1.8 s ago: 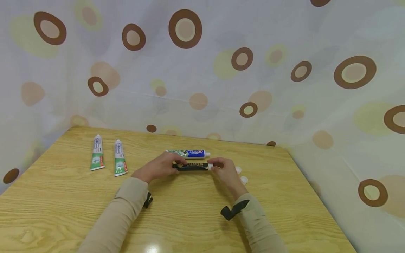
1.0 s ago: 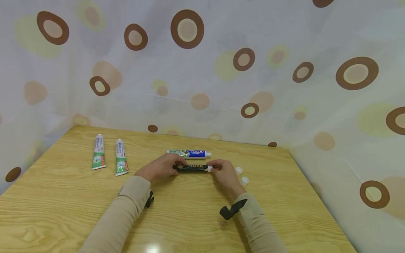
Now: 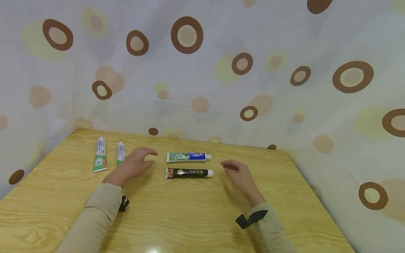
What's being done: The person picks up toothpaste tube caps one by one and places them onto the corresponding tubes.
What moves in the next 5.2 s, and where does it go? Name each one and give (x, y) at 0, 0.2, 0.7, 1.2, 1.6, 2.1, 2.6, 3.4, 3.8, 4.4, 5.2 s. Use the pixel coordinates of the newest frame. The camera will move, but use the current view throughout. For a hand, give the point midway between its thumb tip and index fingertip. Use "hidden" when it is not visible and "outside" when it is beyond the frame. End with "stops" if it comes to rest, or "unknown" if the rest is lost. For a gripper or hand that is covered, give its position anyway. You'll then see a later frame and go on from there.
white and green toothpaste tube: (121, 157) (121, 157) (121, 147) (129, 152) (137, 160) (134, 171) (136, 172) (143, 183) (150, 186) (159, 189) (169, 175)
left hand: (162, 157) (153, 153) (140, 157) (141, 159) (143, 165) (139, 169) (142, 173) (144, 183) (151, 185) (159, 184) (168, 172)
right hand: (227, 164) (231, 165) (243, 166) (246, 170) (247, 170) (246, 171) (246, 171) (246, 172) (245, 175) (245, 178) (244, 175)

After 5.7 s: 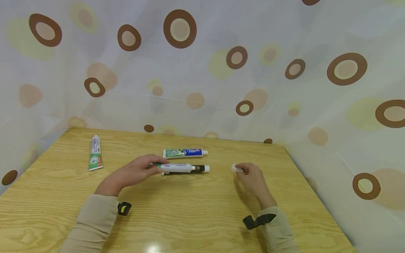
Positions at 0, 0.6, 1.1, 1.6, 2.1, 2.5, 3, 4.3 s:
white and green toothpaste tube: (171, 168) (176, 165) (178, 165) (181, 164) (180, 162) (179, 164) (180, 166) (176, 184)
white toothpaste cap: (239, 170) (237, 168) (231, 164) (226, 163) (228, 163) (225, 165) (220, 166) (211, 167)
left hand: (172, 165) (177, 164) (180, 163) (184, 160) (183, 161) (182, 163) (182, 164) (188, 170)
right hand: (240, 167) (238, 166) (230, 161) (226, 159) (228, 159) (225, 162) (221, 164) (214, 165)

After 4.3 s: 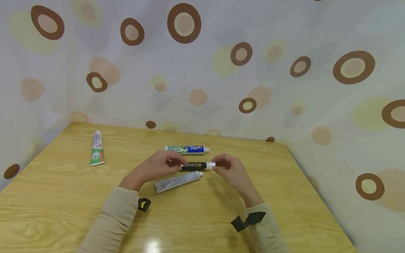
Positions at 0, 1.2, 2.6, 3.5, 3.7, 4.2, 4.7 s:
white and green toothpaste tube: (178, 181) (184, 180) (190, 167) stops
left hand: (190, 167) (194, 178) (193, 166) stops

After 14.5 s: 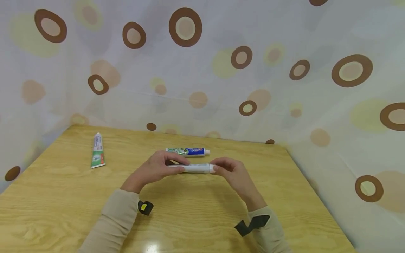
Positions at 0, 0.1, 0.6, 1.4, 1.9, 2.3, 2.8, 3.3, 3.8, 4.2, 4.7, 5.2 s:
white and green toothpaste tube: (190, 169) (190, 169) (191, 168) (191, 168) (192, 168) (191, 169) (190, 171) (191, 178) (190, 183) stops
white toothpaste cap: (213, 169) (212, 169) (213, 167) (213, 168) (214, 167) (213, 168) (213, 171) (214, 177) (212, 182) stops
left hand: (193, 166) (193, 166) (193, 166) (194, 167) (194, 167) (194, 167) (192, 170) (188, 178) (186, 181) (185, 181) (180, 175) (153, 149)
right hand: (216, 164) (216, 164) (216, 164) (216, 164) (216, 165) (216, 165) (217, 166) (217, 171) (215, 177) (216, 177) (224, 170) (242, 165)

